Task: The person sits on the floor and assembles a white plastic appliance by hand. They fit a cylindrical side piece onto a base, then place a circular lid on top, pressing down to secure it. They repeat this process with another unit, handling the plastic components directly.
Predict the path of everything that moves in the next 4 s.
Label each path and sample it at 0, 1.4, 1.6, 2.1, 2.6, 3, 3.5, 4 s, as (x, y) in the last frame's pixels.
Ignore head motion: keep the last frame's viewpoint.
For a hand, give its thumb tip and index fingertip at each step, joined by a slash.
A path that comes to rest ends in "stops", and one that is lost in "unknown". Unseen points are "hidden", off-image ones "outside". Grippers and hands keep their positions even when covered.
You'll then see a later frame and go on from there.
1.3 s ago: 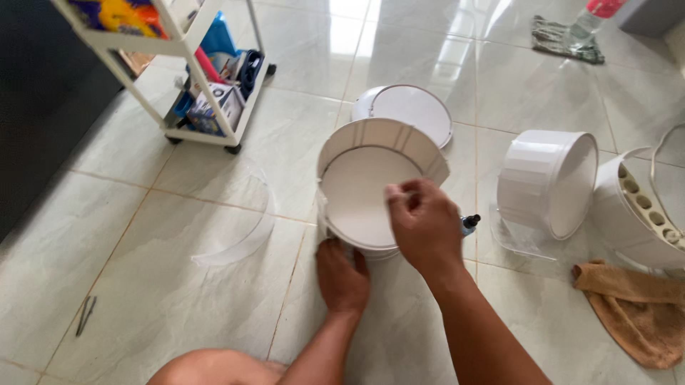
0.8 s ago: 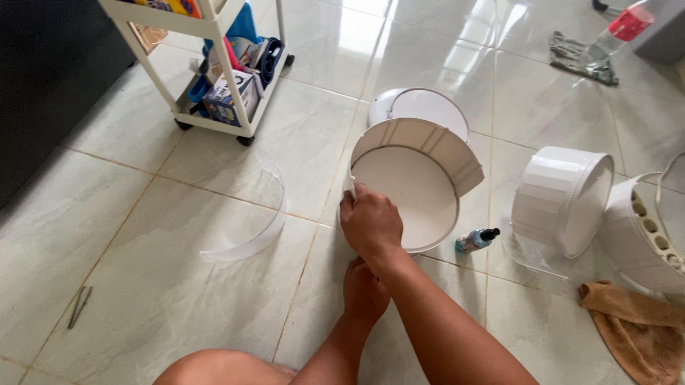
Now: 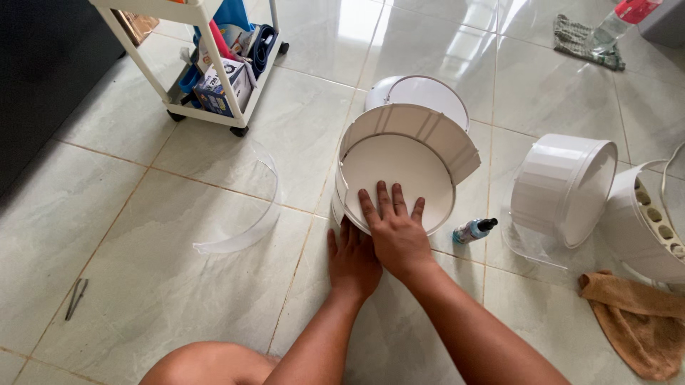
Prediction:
white curved ribbed side panel: (407, 120) (407, 120) (407, 120) (407, 120) (407, 120) (424, 110) (428, 109) (430, 113)
round white lid plate: (397, 184) (405, 186) (402, 189) (404, 191) (414, 182) (412, 172) (422, 168) (418, 171)
white curved ribbed side panel: (337, 207) hidden hidden hidden (347, 204) (382, 211) (432, 222) (429, 224)
left hand: (378, 244)/(365, 213) (341, 237)/(347, 237) (363, 248)/(370, 248) (376, 254)/(382, 251) (382, 248)/(387, 246) (384, 241)/(390, 238) (392, 235)/(382, 208) (407, 257)/(388, 211)
right hand: (375, 224)/(364, 189) (338, 220)/(353, 190) (346, 213)/(356, 176) (355, 208)/(364, 177) (375, 204)/(375, 171) (361, 192)/(368, 173) (360, 186)/(364, 167) (361, 183)/(363, 170)

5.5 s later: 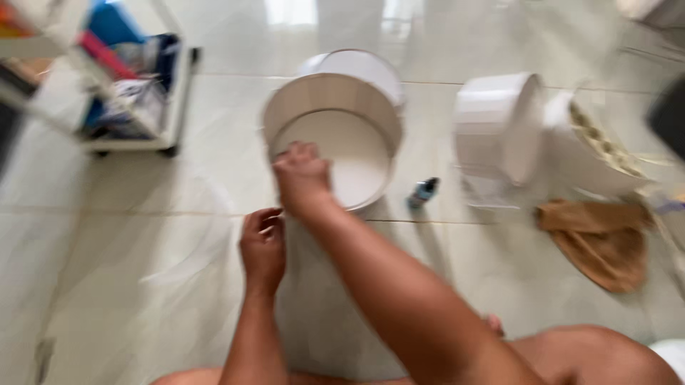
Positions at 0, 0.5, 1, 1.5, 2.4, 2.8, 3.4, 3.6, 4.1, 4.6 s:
round white lid plate: (334, 158) (332, 168) (332, 168) (332, 168) (332, 168) (332, 168) (332, 168) (329, 180) (323, 163) (323, 163)
white curved ribbed side panel: hidden (287, 194) (287, 209) (288, 209) (290, 210) (287, 206) (287, 213) hidden hidden hidden
clear curved plastic door: hidden (337, 214) (334, 219) (340, 223) (342, 233) (341, 231) (330, 238) (331, 235) (333, 227) (339, 229)
left hand: (279, 217)/(278, 209) (305, 226)/(289, 206) (302, 218)/(279, 202) (296, 218)/(303, 213) (305, 233)/(304, 219) (308, 223)/(295, 210) (297, 212)/(264, 189) (292, 214)/(278, 192) (302, 226)/(297, 212) (271, 211)/(274, 209)
right hand: (288, 181)/(290, 164) (402, 156)/(402, 161) (396, 203)/(399, 178) (393, 202)/(391, 187) (399, 216)/(402, 198) (399, 203)/(410, 181) (320, 161)/(330, 145) (258, 234)/(273, 195) (406, 210)/(406, 197) (391, 214)/(390, 189)

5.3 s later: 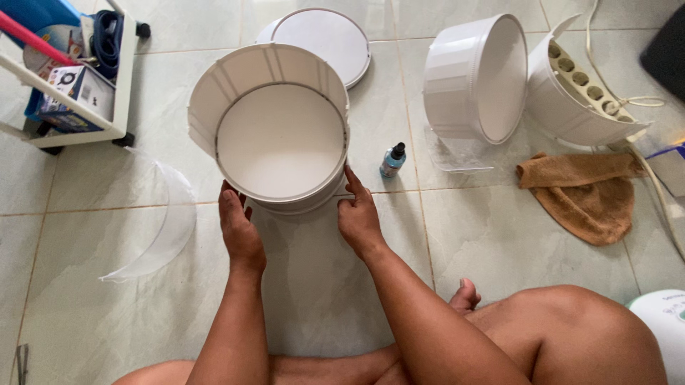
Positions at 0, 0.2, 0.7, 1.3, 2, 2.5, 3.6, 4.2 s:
white curved ribbed side panel: (265, 65) (265, 65) (265, 65) (265, 65) (265, 65) (265, 65) (272, 84) (255, 73)
round white lid plate: (281, 141) (281, 141) (281, 141) (281, 141) (281, 141) (284, 155) (55, 206) (55, 206)
clear curved plastic door: (300, 206) (290, 201) (281, 199) (283, 197) (281, 214) (281, 214) hidden hidden
left hand: (227, 193)/(227, 178) (216, 186)/(223, 170) (213, 179)/(213, 162) (229, 174)/(220, 158) (237, 188)/(211, 181) (233, 197)/(236, 186) (278, 177)/(239, 165) (273, 180)/(231, 172)
right hand: (346, 204)/(348, 171) (343, 200)/(333, 183) (327, 210)/(335, 172) (335, 191)/(342, 158) (355, 155)/(349, 142) (363, 155)/(372, 140) (206, 153)/(226, 164) (208, 158)/(232, 162)

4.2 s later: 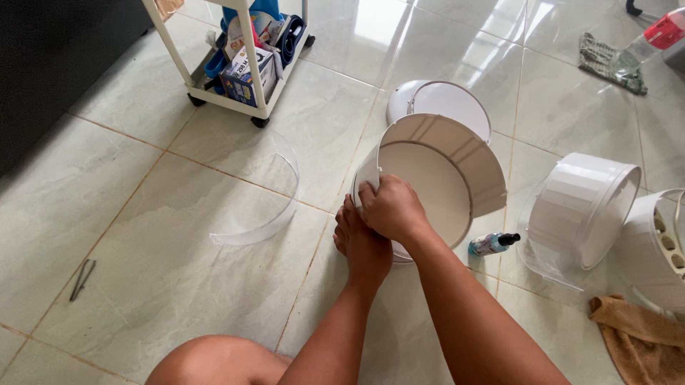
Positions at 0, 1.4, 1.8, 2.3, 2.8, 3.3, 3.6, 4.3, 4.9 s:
white curved ribbed side panel: (441, 135) (444, 144) (440, 143) (423, 112) (483, 82) (504, 126) (506, 132) (516, 190) (516, 190)
round white lid plate: (423, 196) (423, 196) (423, 196) (423, 196) (423, 196) (423, 196) (423, 196) (436, 189) (490, 113)
white curved ribbed side panel: hidden (359, 222) (357, 213) (355, 201) (350, 210) (348, 211) (346, 212) (349, 209) (383, 122)
left hand: (387, 221)/(351, 197) (367, 234)/(348, 202) (364, 229)/(350, 197) (359, 224)/(342, 187) (362, 219)/(340, 190) (362, 214)/(339, 188) (362, 212)/(337, 188) (356, 223)/(351, 181) (327, 202)/(308, 175)
right hand: (363, 183)/(372, 193) (378, 212)/(380, 223) (364, 182)/(374, 194) (378, 186)/(387, 203) (493, 78)/(492, 94) (454, 171)/(462, 178) (478, 154)/(501, 161) (484, 191)/(469, 185) (534, 138)/(527, 130)

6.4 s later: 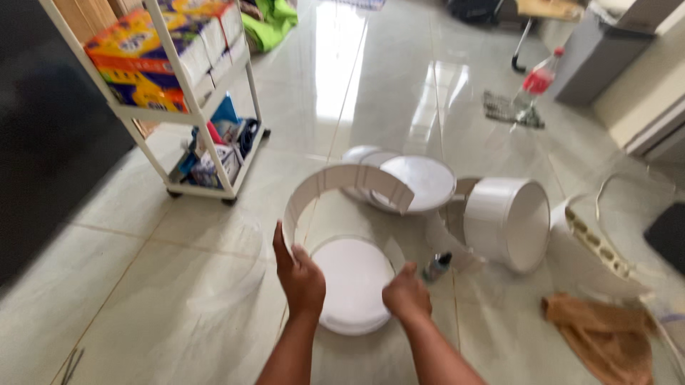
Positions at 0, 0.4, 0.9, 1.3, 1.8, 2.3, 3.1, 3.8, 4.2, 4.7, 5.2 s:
white curved ribbed side panel: (342, 176) (332, 190) (353, 204) (346, 214) (350, 209) (342, 214) (329, 217) (364, 249) (361, 248) (333, 223) (356, 227)
round white base plate: (351, 282) (351, 282) (351, 282) (351, 282) (351, 282) (351, 282) (347, 283) (364, 309) (358, 302) (339, 286) (344, 276)
clear curved plastic door: (396, 257) (434, 278) (418, 321) stops
left hand: (295, 242)/(277, 217) (281, 253)/(266, 227) (301, 261)/(295, 236) (297, 260)/(295, 250) (312, 260)/(302, 248) (303, 262)/(299, 257) (356, 319)/(350, 283) (375, 321)/(369, 285) (372, 307)/(359, 275) (362, 287)/(332, 264) (349, 282)/(330, 253)
right hand: (397, 282)/(415, 261) (441, 295)/(440, 288) (406, 250)/(431, 229) (411, 250)/(409, 247) (404, 245)/(402, 246) (406, 256)/(406, 262) (341, 237)/(337, 209) (353, 247)/(349, 245) (328, 245)/(322, 234) (386, 274)/(402, 273) (428, 257)/(442, 260)

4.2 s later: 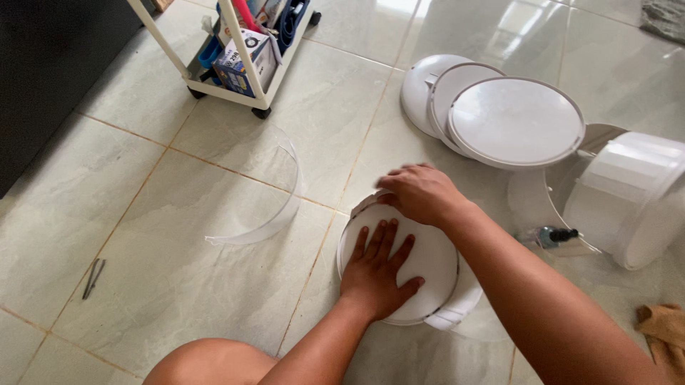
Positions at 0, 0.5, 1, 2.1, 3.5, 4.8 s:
white curved ribbed side panel: (462, 257) (406, 184) (440, 194) stops
round white base plate: (398, 263) (378, 242) (386, 231) (414, 243) stops
clear curved plastic door: (484, 326) (484, 326) (484, 326) (413, 295) (428, 286) (442, 336)
left hand: (420, 281)/(407, 236) (411, 254)/(375, 217) (394, 244)/(375, 203) (375, 290)/(372, 268) (408, 292)/(411, 262) (440, 344)/(435, 316)
right hand: (377, 199)/(370, 180) (451, 250)/(468, 249) (512, 237)/(526, 239) (466, 302)/(514, 264) (526, 273)/(535, 249) (618, 322)/(606, 311)

